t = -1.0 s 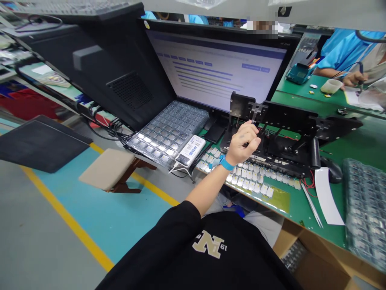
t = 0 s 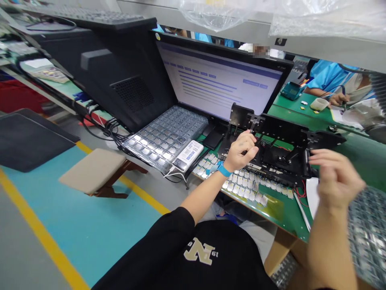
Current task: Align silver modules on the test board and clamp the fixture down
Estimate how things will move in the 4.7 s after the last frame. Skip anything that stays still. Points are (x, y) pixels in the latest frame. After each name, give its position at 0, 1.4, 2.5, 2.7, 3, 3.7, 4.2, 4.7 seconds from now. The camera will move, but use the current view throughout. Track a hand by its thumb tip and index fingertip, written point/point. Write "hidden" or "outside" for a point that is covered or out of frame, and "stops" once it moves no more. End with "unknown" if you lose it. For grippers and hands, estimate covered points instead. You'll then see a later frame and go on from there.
black clamp lever: (247, 140) (246, 140) (248, 140) (248, 139) (249, 138) (265, 97) (261, 102) (261, 102)
left hand: (258, 147)/(249, 156) (258, 148)/(248, 156) (262, 145)/(247, 152) (263, 144)/(247, 152) (265, 139)/(247, 148) (272, 104)/(273, 87) (225, 146)/(227, 142) (232, 144)/(233, 139)

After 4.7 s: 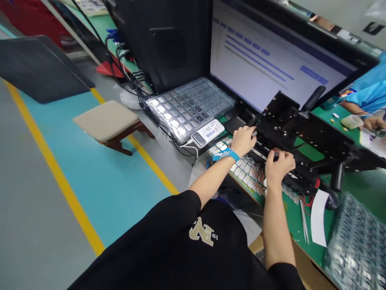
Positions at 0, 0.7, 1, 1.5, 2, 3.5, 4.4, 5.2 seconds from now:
small silver module: (255, 133) (176, 95) (178, 87) (178, 89) hidden hidden hidden hidden
small silver module: (276, 155) (269, 159) (215, 115) (213, 113) hidden hidden hidden hidden
small silver module: hidden hidden hidden hidden (268, 153) (207, 107) hidden hidden
left hand: (254, 136)/(256, 131) (178, 97)/(176, 92) (180, 92)/(179, 87) (179, 91)/(179, 90) (214, 117)/(217, 119) (193, 98)/(193, 97) (210, 118)/(211, 115) (253, 201)/(261, 201)
right hand: (272, 152)/(274, 150) (264, 152)/(266, 153) (215, 114)/(216, 115) (211, 114)/(210, 113) (264, 153)/(265, 150) (206, 107)/(205, 106) (255, 209)/(255, 204) (264, 206)/(264, 200)

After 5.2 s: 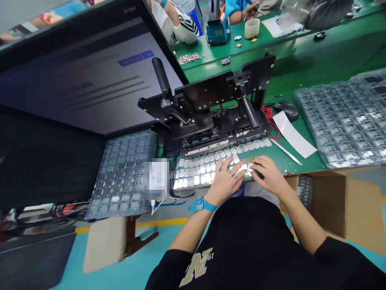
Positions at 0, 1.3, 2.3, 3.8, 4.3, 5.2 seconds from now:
small silver module: (237, 162) (187, 140) (190, 139) hidden hidden hidden
small silver module: (250, 167) (198, 139) (198, 138) hidden hidden hidden
small silver module: hidden hidden hidden (210, 153) (205, 136) (204, 137)
small silver module: hidden hidden hidden (224, 148) (215, 134) (215, 132)
left hand: (242, 180)/(248, 172) (188, 143)/(192, 139) (189, 143)/(194, 138) (212, 157)/(215, 152) (204, 140)/(209, 134) (204, 139)/(207, 135)
right hand: (253, 173)/(248, 169) (198, 141)/(195, 140) (199, 141)/(197, 141) (225, 152)/(222, 149) (213, 136)/(212, 136) (215, 134)/(212, 135)

